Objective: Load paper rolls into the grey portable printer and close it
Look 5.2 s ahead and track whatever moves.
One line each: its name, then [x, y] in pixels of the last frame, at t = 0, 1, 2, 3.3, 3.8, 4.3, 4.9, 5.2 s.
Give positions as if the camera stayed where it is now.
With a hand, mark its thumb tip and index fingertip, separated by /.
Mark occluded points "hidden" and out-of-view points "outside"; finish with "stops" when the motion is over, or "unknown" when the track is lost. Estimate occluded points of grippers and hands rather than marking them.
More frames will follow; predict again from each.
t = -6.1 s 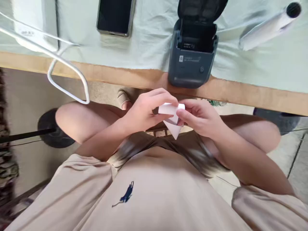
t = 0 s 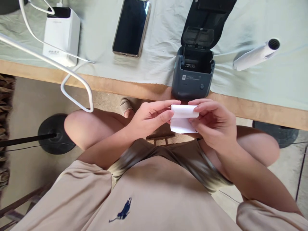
grey portable printer: [194, 69] [194, 69] [194, 69] [193, 68] [187, 75] [190, 82] [188, 73] [190, 74]
white paper roll with narrow core: [185, 112] [179, 115] [196, 104] [236, 35] [210, 50] [198, 63] [191, 63] [192, 69]
left hand: [179, 116]/[183, 106] [179, 128]/[177, 111] [195, 125]/[197, 93] [201, 45]/[189, 55] [193, 48]/[185, 57] [193, 48]/[187, 59] [196, 70]/[183, 59] [193, 82]/[182, 59]
right hand: [187, 120]/[191, 114] [181, 127]/[183, 120] [192, 117]/[195, 103] [232, 45]/[233, 39] [207, 62]/[213, 61] [202, 68]/[195, 57] [192, 84]/[190, 84] [226, 57]/[249, 19]

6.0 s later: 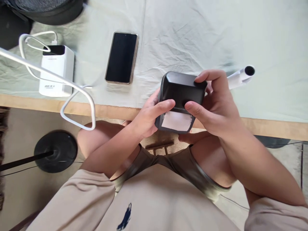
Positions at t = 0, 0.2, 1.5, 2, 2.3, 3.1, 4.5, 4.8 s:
grey portable printer: [180, 103] [181, 103] [181, 99] [181, 98] [177, 95] [178, 99] [177, 92] [177, 95]
white paper roll with narrow core: [177, 120] [178, 119] [180, 108] [184, 100] [179, 96] [184, 97] [206, 84] [206, 84]
white paper roll with wide black core: [239, 78] [239, 78] [239, 78] [239, 78] [239, 78] hidden [241, 76] [271, 74]
left hand: [178, 98]/[179, 87] [169, 84]/[182, 88] [161, 77]/[173, 91] [165, 78]/[173, 93] [159, 81]/[173, 88] [168, 76]/[176, 86] [155, 78]/[171, 85] [165, 78]/[175, 91]
right hand: [182, 104]/[188, 85] [184, 102]/[188, 84] [200, 92]/[199, 95] [205, 86]/[217, 89] [176, 118]/[172, 118] [185, 96]/[183, 94] [225, 77]/[256, 54] [251, 87]/[271, 58]

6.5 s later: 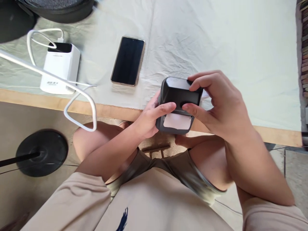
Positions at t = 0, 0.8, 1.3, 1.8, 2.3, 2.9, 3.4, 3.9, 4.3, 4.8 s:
grey portable printer: [179, 106] [180, 104] [182, 104] [181, 99] [177, 97] [175, 97] [177, 97] [181, 99] [181, 102] [183, 100]
white paper roll with narrow core: [205, 94] [205, 94] [205, 94] [205, 94] [205, 94] [285, 57] [255, 66] [245, 81] [188, 99] [183, 105]
white paper roll with wide black core: [177, 121] [178, 112] [185, 104] [262, 67] [218, 86] stops
left hand: [179, 102]/[179, 91] [165, 82]/[179, 89] [178, 89]/[183, 92] [171, 84]/[176, 95] [161, 85]/[179, 92] [154, 87]/[168, 92] [160, 84]/[172, 93] [172, 86]/[179, 93] [179, 93]/[178, 91] [183, 115]/[177, 95]
right hand: [183, 106]/[184, 95] [195, 94]/[200, 84] [184, 103]/[181, 96] [259, 74]/[283, 60] [213, 99]/[213, 79] [271, 65]/[249, 53] [241, 78]/[238, 55] [214, 96]/[239, 49] [191, 102]/[186, 105] [210, 92]/[233, 38]

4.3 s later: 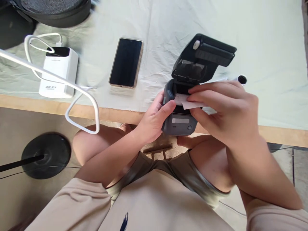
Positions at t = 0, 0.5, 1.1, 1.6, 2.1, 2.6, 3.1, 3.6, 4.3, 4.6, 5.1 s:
grey portable printer: [181, 103] [184, 101] [180, 110] [180, 109] [185, 106] [184, 108] [177, 97] [175, 95] [177, 96] [179, 98] [182, 104]
white paper roll with narrow core: [189, 100] [184, 106] [176, 127] [177, 121] [189, 104] [190, 106] [222, 87] [206, 94] stops
white paper roll with wide black core: [237, 81] [237, 81] [237, 81] [237, 81] [237, 81] [237, 81] [237, 81] [237, 81] [264, 76] hidden [191, 106]
left hand: [179, 94]/[178, 91] [183, 117]/[177, 96] [177, 107]/[179, 91] [161, 88]/[174, 95] [175, 91]/[183, 97] [181, 95]/[184, 96] [154, 87]/[174, 92] [155, 88]/[171, 90] [157, 87]/[176, 90] [161, 87]/[176, 96] [175, 95]/[178, 94]
right hand: [192, 103]/[186, 106] [212, 92]/[236, 32] [181, 116]/[188, 98] [191, 115]/[188, 92] [208, 93]/[213, 96] [183, 107]/[181, 93] [201, 98]/[207, 81] [252, 81]/[262, 65] [269, 67]/[234, 61] [248, 81]/[277, 35] [193, 104]/[183, 101]

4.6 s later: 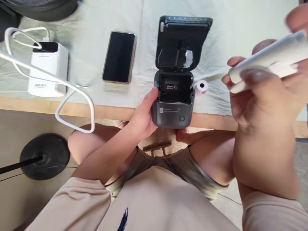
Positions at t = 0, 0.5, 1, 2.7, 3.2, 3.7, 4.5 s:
grey portable printer: [174, 93] [176, 98] [180, 99] [181, 102] [181, 102] [177, 98] [168, 90]
white paper roll with wide black core: hidden [183, 99] [180, 105] [182, 104] [184, 105] outside [225, 79]
left hand: [155, 82]/[171, 91] [169, 89]/[173, 88] [179, 115]/[173, 94] [171, 87]/[176, 97] [177, 93]/[181, 95] [167, 86]/[176, 95] [148, 80]/[162, 83]
right hand: [242, 72]/[270, 20] [187, 98]/[178, 95] [206, 95]/[197, 83] [210, 99]/[218, 105] [187, 106]/[185, 92] outside [190, 93]/[191, 80]

